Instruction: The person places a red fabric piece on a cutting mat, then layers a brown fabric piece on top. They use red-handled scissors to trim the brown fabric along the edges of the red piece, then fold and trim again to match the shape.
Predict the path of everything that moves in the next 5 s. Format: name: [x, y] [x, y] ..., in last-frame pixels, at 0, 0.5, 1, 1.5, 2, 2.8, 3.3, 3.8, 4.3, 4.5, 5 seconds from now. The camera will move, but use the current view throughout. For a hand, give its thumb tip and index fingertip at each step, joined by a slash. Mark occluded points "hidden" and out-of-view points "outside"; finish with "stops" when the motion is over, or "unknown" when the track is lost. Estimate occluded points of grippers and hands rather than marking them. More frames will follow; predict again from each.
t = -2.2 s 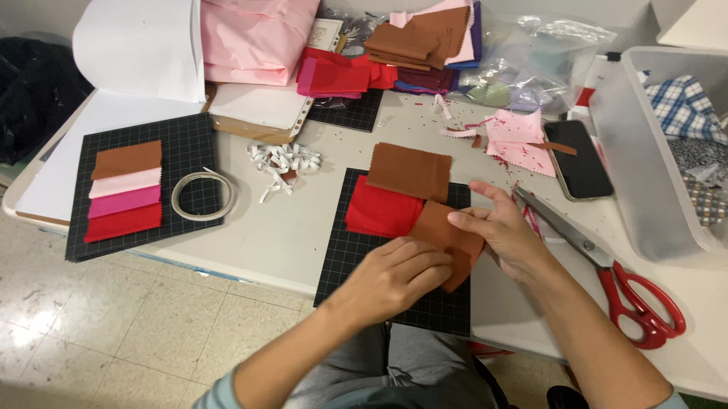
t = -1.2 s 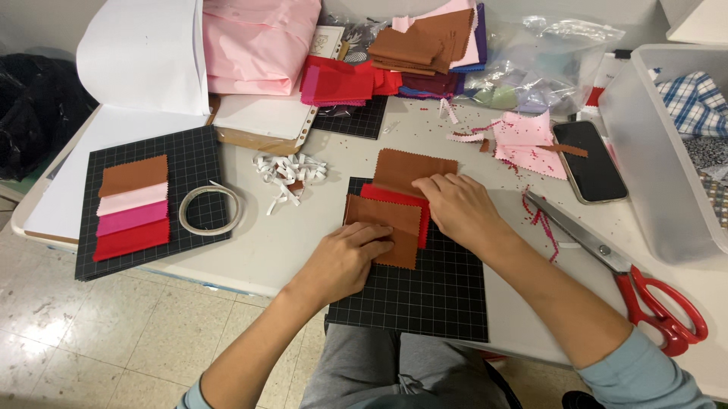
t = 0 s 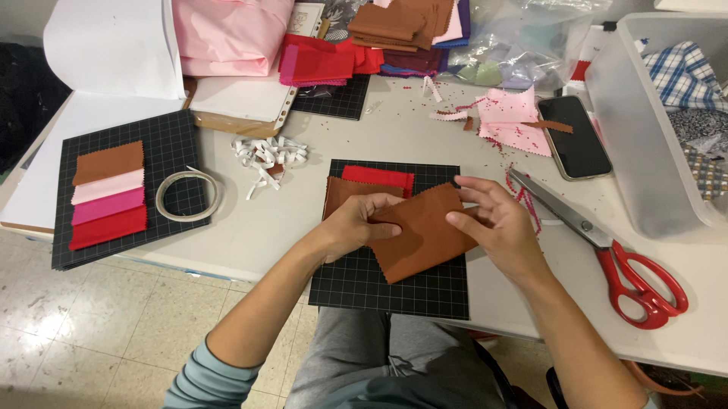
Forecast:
brown fabric piece: [422, 232] [434, 217] [433, 212] [438, 219] [433, 220] [436, 218] [434, 218] [441, 221] [444, 228] stops
red-handled scissors: [601, 241] [601, 241] [601, 241] [601, 241] [601, 241] [601, 241] [606, 240] [645, 315] [531, 408] [530, 408] outside
left hand: [405, 234]/[415, 208] [399, 232]/[402, 193] [392, 217]/[383, 185] [399, 243]/[416, 225] [431, 282]/[427, 245] [450, 273]/[441, 245] [447, 263]/[438, 251] [451, 271]/[441, 245] [432, 272]/[432, 256] [437, 261]/[434, 256] [437, 253]/[431, 253]
right hand: [450, 220]/[461, 178] [462, 203]/[476, 171] [464, 198]/[483, 179] [454, 193]/[472, 159] [410, 185]/[399, 164] [616, 289]/[633, 262] [631, 303]/[640, 263] [675, 387]/[607, 341] outside outside outside

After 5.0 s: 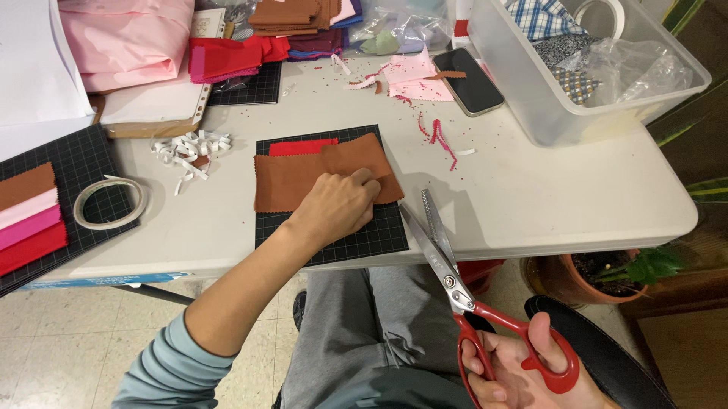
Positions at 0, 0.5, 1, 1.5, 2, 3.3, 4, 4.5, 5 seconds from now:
left hand: [366, 195]/[361, 198] [356, 193]/[359, 196] [371, 204]/[362, 196] [372, 196]/[365, 197] [382, 208]/[368, 194] [380, 193]/[366, 193] [379, 192]/[366, 193] [379, 195]/[365, 194] [352, 184]/[360, 189]
right hand: [548, 315]/[479, 371] [538, 304]/[469, 360] [539, 300]/[464, 347] [551, 306]/[476, 354] [548, 305]/[473, 354] [542, 298]/[469, 349] [542, 298]/[469, 348] [537, 294]/[466, 346] [535, 292]/[463, 342]

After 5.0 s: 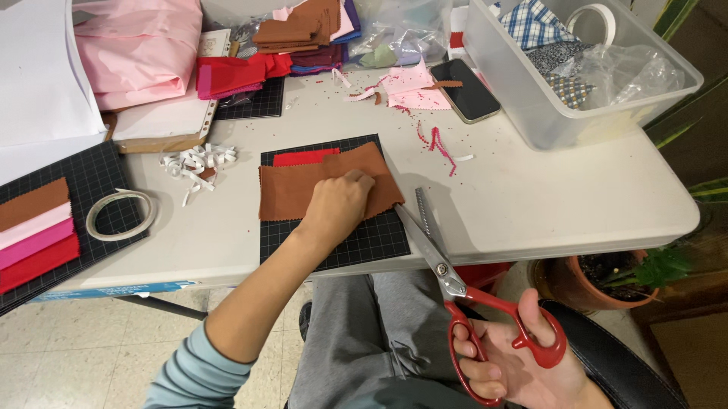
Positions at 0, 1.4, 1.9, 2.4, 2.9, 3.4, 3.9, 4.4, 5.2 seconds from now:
brown fabric piece: [366, 177] [365, 179] [367, 179] [366, 179] [364, 180] [367, 196] stops
red-handled scissors: [450, 284] [421, 249] [421, 241] [420, 238] [416, 244] [414, 273] [402, 260] [400, 254] [397, 243]
black gridded cutting mat: [330, 206] [330, 206] [330, 206] [330, 206] [330, 206] [322, 217] stops
left hand: [352, 191]/[360, 195] [366, 185]/[362, 165] [365, 186]/[361, 167] [366, 185]/[360, 166] [363, 184]/[359, 167] [364, 200]/[360, 182] [361, 205]/[361, 185] stops
right hand: [533, 290]/[464, 342] [498, 260]/[413, 294] [505, 257]/[416, 288] [490, 253]/[426, 289] [478, 259]/[433, 294] [481, 295]/[433, 330] [486, 272]/[405, 309] [462, 269]/[411, 308] [467, 252]/[402, 293]

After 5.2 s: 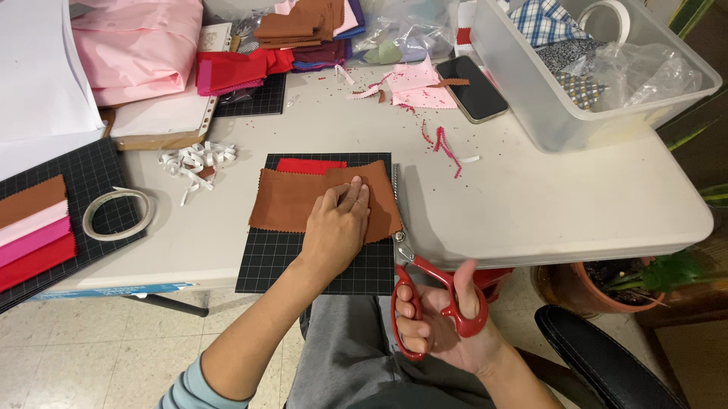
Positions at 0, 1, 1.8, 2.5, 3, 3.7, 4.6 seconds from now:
brown fabric piece: [284, 201] [287, 207] [285, 191] [286, 178] [286, 178] [286, 178] hidden
brown fabric piece: [369, 200] [370, 209] [365, 201] [348, 179] [340, 176] [338, 180] [278, 170]
red-handled scissors: [404, 251] [404, 249] [525, 170] [509, 151] [488, 141] stops
black gridded cutting mat: [322, 224] [323, 232] [319, 220] [310, 202] stops
left hand: [364, 208]/[364, 187] [367, 218]/[367, 195] [364, 207]/[365, 185] [334, 225]/[341, 216] [343, 247]/[360, 227] [361, 252]/[343, 197] [257, 187]/[246, 166]
right hand: [475, 260]/[407, 301] [459, 259]/[409, 294] [528, 227]/[535, 203] [542, 197]/[542, 160] [400, 144]/[397, 147] [354, 167]/[357, 161] [308, 184]/[315, 141]

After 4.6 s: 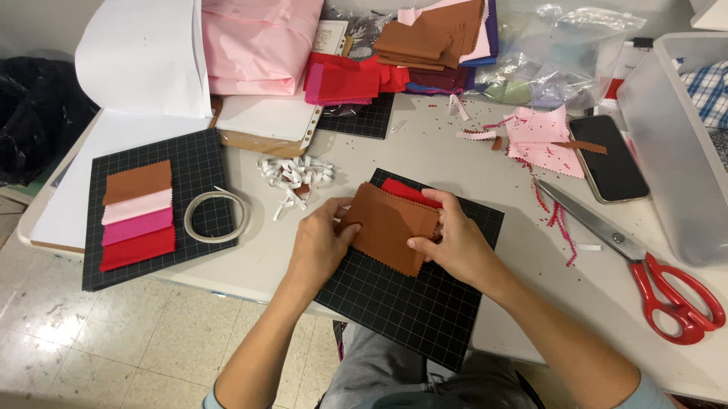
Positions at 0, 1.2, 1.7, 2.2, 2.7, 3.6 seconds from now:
brown fabric piece: hidden hidden [409, 291] [421, 293] [438, 268] [381, 195]
brown fabric piece: [389, 228] [393, 233] [410, 293] [417, 296] [437, 270] [379, 193]
red fabric piece: [407, 191] [407, 191] [407, 191] [404, 217] [399, 196] [421, 188]
black gridded cutting mat: [409, 269] [409, 269] [409, 269] [409, 269] [420, 252] [416, 259]
left hand: [357, 229]/[349, 202] [379, 233]/[354, 185] [398, 274]/[401, 266] [405, 271]/[386, 273] [412, 254]/[404, 255] [367, 197]/[364, 174]
right hand: [412, 244]/[426, 194] [420, 229]/[416, 221] [447, 220]/[453, 202] [419, 230]/[433, 202] [411, 196]/[414, 175] [386, 185]/[392, 141]

